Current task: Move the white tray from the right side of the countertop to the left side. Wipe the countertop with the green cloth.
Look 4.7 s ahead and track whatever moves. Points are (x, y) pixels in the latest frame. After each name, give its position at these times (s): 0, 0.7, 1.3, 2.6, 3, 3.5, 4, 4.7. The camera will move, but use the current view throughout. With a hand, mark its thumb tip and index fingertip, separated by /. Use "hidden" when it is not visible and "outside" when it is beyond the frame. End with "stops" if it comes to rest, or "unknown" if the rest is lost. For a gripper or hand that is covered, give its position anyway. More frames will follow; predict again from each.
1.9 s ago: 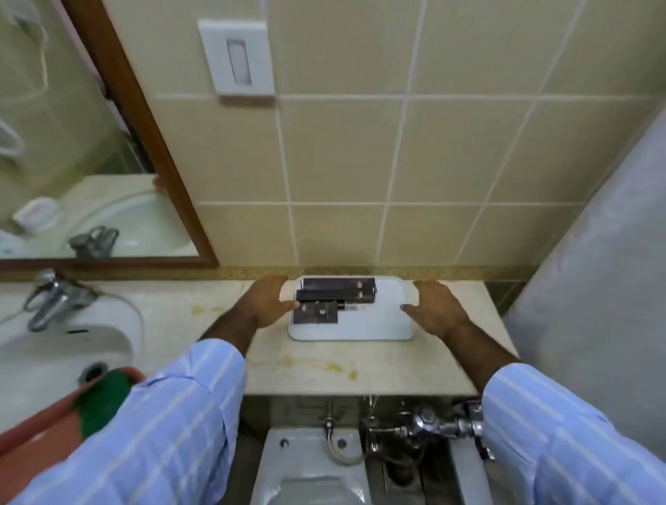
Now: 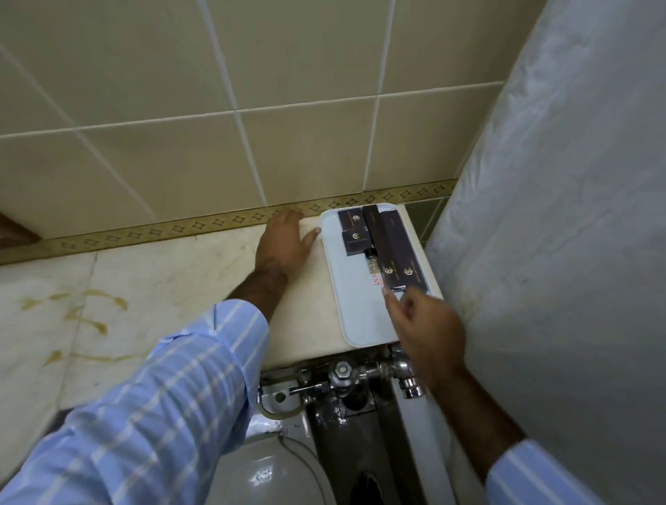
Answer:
white tray with dark toiletry boxes: (373, 273) (352, 268) stops
green cloth: outside outside outside (8, 321) (45, 320) (85, 329) (120, 329) (174, 307)
left hand: (317, 229)/(302, 218) outside outside (121, 317)/(117, 291) (148, 317)/(141, 291) (175, 350)/(176, 311) (201, 360)/(197, 317) (198, 281)/(191, 250)
right hand: (388, 289)/(404, 318) outside outside (211, 274)/(223, 244) (209, 270)/(222, 244) (206, 265)/(222, 242) (210, 262)/(223, 242) (218, 250)/(221, 244)

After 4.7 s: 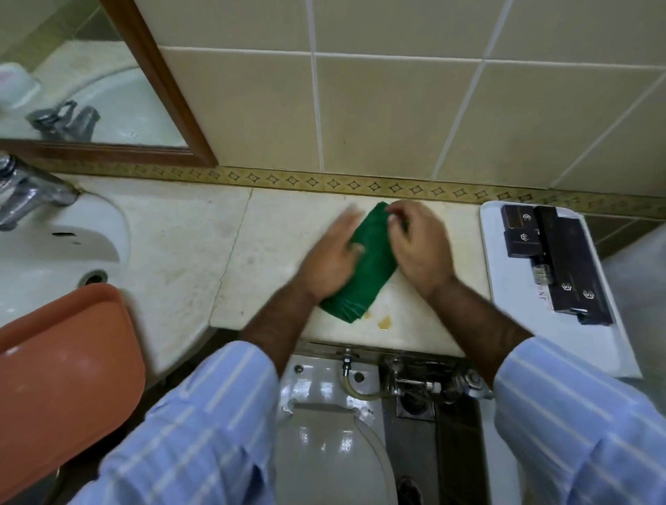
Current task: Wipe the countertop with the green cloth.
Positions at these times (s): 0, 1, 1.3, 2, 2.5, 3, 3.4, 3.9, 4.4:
white tray with dark toiletry boxes: (549, 281) (549, 281) (549, 281) (549, 281) (549, 281) (549, 281) (549, 281) (549, 281) (563, 288)
green cloth: (364, 262) (413, 300) (412, 234) (402, 238) (330, 285) (279, 255) (208, 219) (194, 221) (194, 221)
left hand: (360, 242)/(357, 208) (284, 249)/(274, 221) (285, 249)/(275, 221) (284, 248)/(274, 220) (277, 239)/(268, 228) (231, 232)/(222, 219) (190, 225)/(177, 211) (283, 218)/(261, 186) (501, 241)/(491, 205)
right hand: (393, 215)/(389, 210) (391, 280)/(434, 263) (395, 213)/(436, 203) (374, 220)/(413, 203) (356, 287)/(368, 270) (303, 259)/(312, 249) (222, 250)/(236, 233) (337, 254)/(375, 219) (576, 359)/(616, 374)

